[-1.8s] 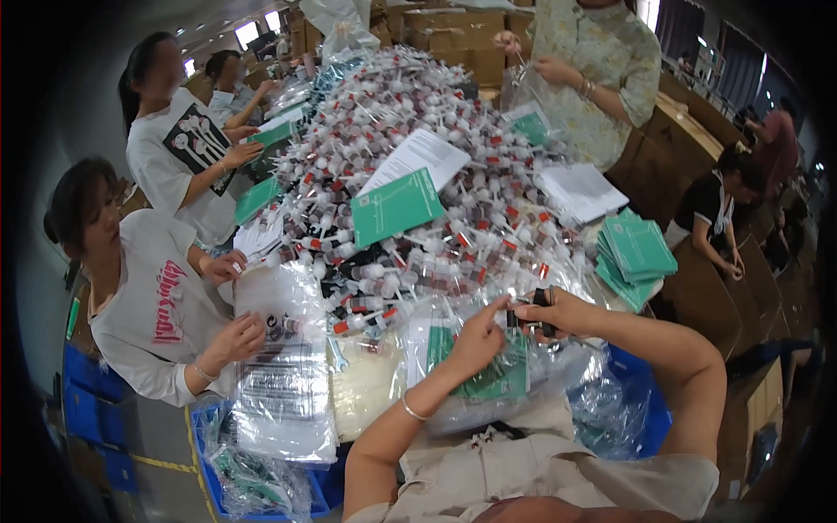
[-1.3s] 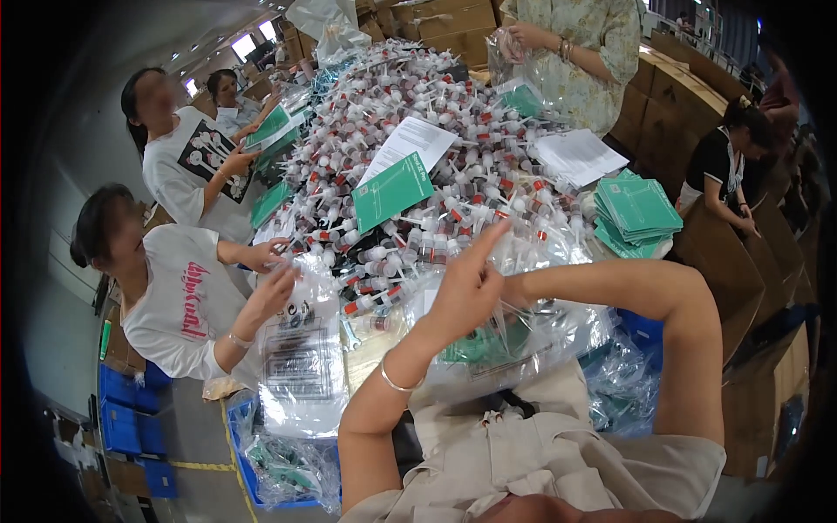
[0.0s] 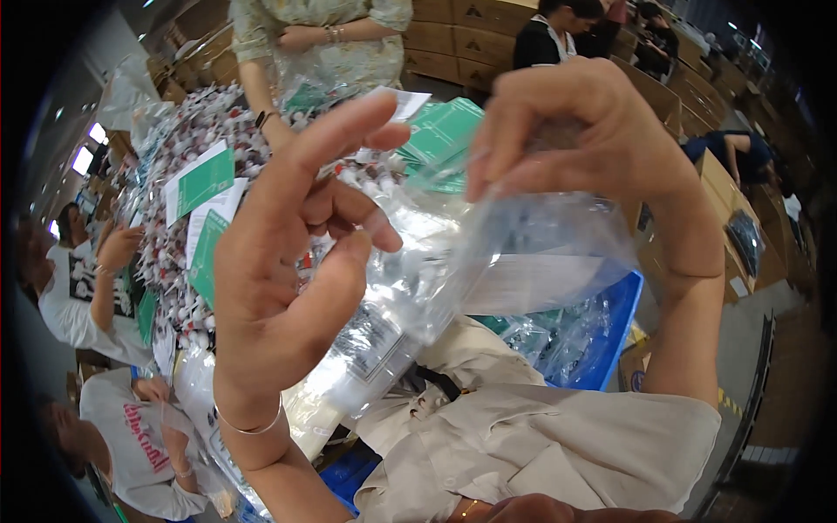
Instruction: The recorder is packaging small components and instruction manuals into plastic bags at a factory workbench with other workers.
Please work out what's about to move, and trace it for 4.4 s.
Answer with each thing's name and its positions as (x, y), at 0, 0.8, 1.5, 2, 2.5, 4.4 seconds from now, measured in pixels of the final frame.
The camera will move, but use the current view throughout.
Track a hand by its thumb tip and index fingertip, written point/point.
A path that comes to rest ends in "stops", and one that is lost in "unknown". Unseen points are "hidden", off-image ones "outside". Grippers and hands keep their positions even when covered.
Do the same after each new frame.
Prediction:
clear plastic bag with green manual: (523, 255) (562, 328) (562, 328) (562, 328) (561, 343) hidden
left hand: (362, 258)/(369, 105) (365, 311)/(375, 287) (422, 299)/(390, 289) (427, 287)/(401, 269) (412, 291)/(392, 273) (409, 277)/(405, 262)
right hand: (504, 191)/(513, 178) (624, 355)/(616, 354) (512, 338)/(506, 330) (542, 300)/(543, 289) (543, 367)/(545, 356) (422, 251)/(434, 260)

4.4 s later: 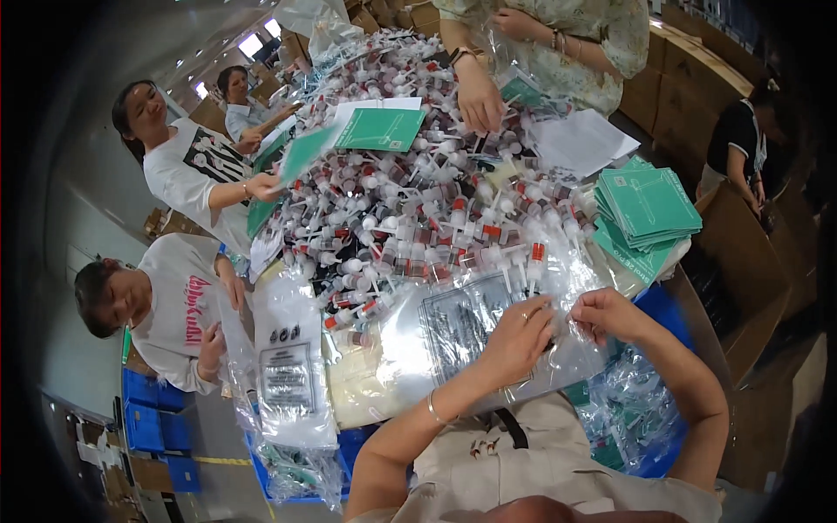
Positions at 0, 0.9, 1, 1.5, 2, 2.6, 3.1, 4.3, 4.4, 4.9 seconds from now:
clear printed zip bag: (484, 327) (489, 341) (484, 337) (483, 345) (488, 350) (492, 350) (499, 346) (506, 342) (502, 345) (514, 356)
green manual with white sheet: hidden (352, 201) (352, 201) (352, 201) (352, 201) (352, 201) (363, 183) (570, 332) (556, 356) (515, 353)
left hand: (550, 330)/(554, 314) (520, 292)/(511, 271) (520, 327)/(502, 308) (486, 338)/(491, 339) (481, 323)/(485, 311) (481, 311)/(492, 305) (493, 327)/(497, 291) (550, 369)/(564, 312) (549, 368)/(566, 311) (568, 380)/(595, 320)
right hand: (574, 311)/(578, 326) (531, 329)/(534, 340) (513, 326)/(518, 336) (486, 332)/(498, 341) (505, 328)/(520, 341) (420, 211)/(434, 210) (386, 184)/(396, 170) (617, 312)/(610, 316) (610, 316)/(604, 320) (583, 323)/(577, 327)

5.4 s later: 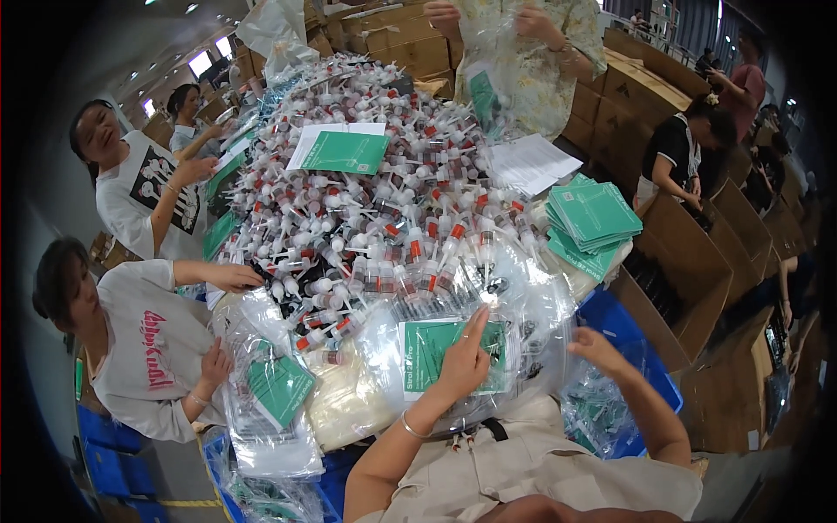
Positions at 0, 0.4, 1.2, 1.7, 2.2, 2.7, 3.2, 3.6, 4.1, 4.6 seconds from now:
clear printed zip bag: (471, 356) (440, 343) (435, 343) (423, 342) (425, 340) (412, 342) (399, 343) (413, 346) (411, 343) (417, 339)
green manual with white sheet: (451, 356) (419, 340) (414, 341) (402, 341) (406, 341) (391, 342) (374, 345) (388, 348) stops
small red-labelled dropper bottle: hidden hidden hidden hidden (453, 255) (474, 319) hidden hidden hidden hidden
left hand: (477, 348)/(482, 307) (443, 333)/(446, 295) (464, 340)/(476, 306) (465, 338)/(476, 304) (466, 336)/(476, 303) (452, 334)/(451, 288) (443, 337)/(432, 292) (462, 338)/(460, 297) stops
right hand: (569, 342)/(567, 330) (535, 317)/(534, 315) (491, 260)/(492, 234) (488, 265)/(477, 246) (457, 269)/(446, 255) (465, 321)/(457, 323) (457, 320)/(456, 323) (414, 231)/(415, 228) (433, 162)/(436, 166) (424, 230)/(423, 220)

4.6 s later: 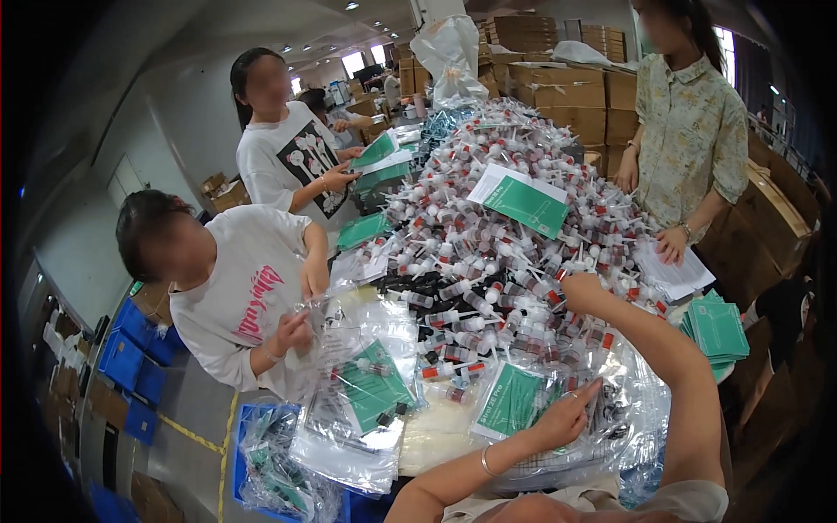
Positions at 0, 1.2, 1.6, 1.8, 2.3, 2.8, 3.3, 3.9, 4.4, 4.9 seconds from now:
small metal wrench: hidden (605, 385) (555, 401) (549, 398) hidden hidden hidden hidden hidden hidden
right hand: (571, 304)/(572, 293) (613, 388)/(604, 399) (548, 399)/(537, 400) (547, 412)/(537, 394) (551, 391)/(544, 400) (569, 323)/(568, 324) (513, 290)/(509, 286) (517, 288)/(518, 289) (519, 285)/(519, 279) (515, 281)/(515, 272)

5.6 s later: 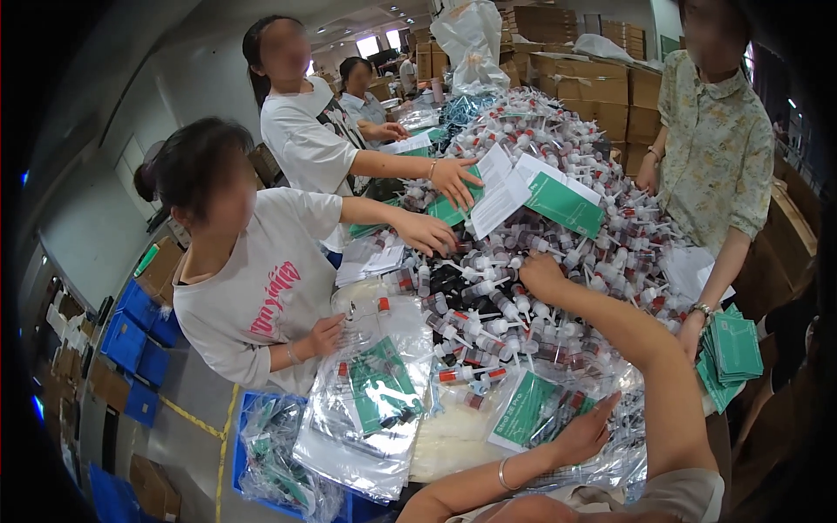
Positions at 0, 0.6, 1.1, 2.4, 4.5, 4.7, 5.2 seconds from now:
small black parts: hidden hidden (551, 244) hidden hidden hidden (529, 292)
right hand: (530, 280)/(531, 278) (529, 283)/(530, 281) (549, 249)/(545, 257) (508, 281)/(500, 278) (483, 313)/(481, 308) (481, 308)/(482, 303) (500, 307)/(505, 305)

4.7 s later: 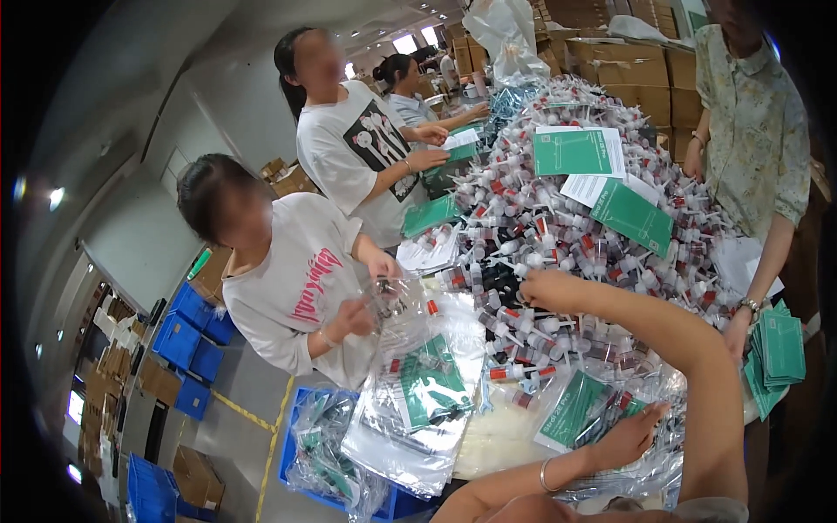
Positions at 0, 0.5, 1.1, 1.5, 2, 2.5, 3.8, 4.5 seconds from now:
clear printed zip bag: (595, 416) (600, 416) (606, 423) (640, 443) (642, 441) hidden outside outside
green manual with white sheet: (579, 412) (580, 413) (573, 403) (607, 421) (624, 432) (723, 447) outside hidden
small black parts: hidden (577, 290) (671, 415) hidden hidden hidden hidden hidden
left hand: (648, 431)/(665, 399) (648, 435)/(667, 401) (647, 426)/(672, 383) (632, 395)/(654, 339) (622, 354)/(657, 280) (628, 389)/(635, 352) (622, 466)/(637, 453) (702, 431)/(699, 405)
right hand: (533, 305)/(533, 300) (548, 306)/(553, 304) (656, 406)/(656, 410) (642, 401)/(637, 380) (666, 383)/(677, 374) unknown

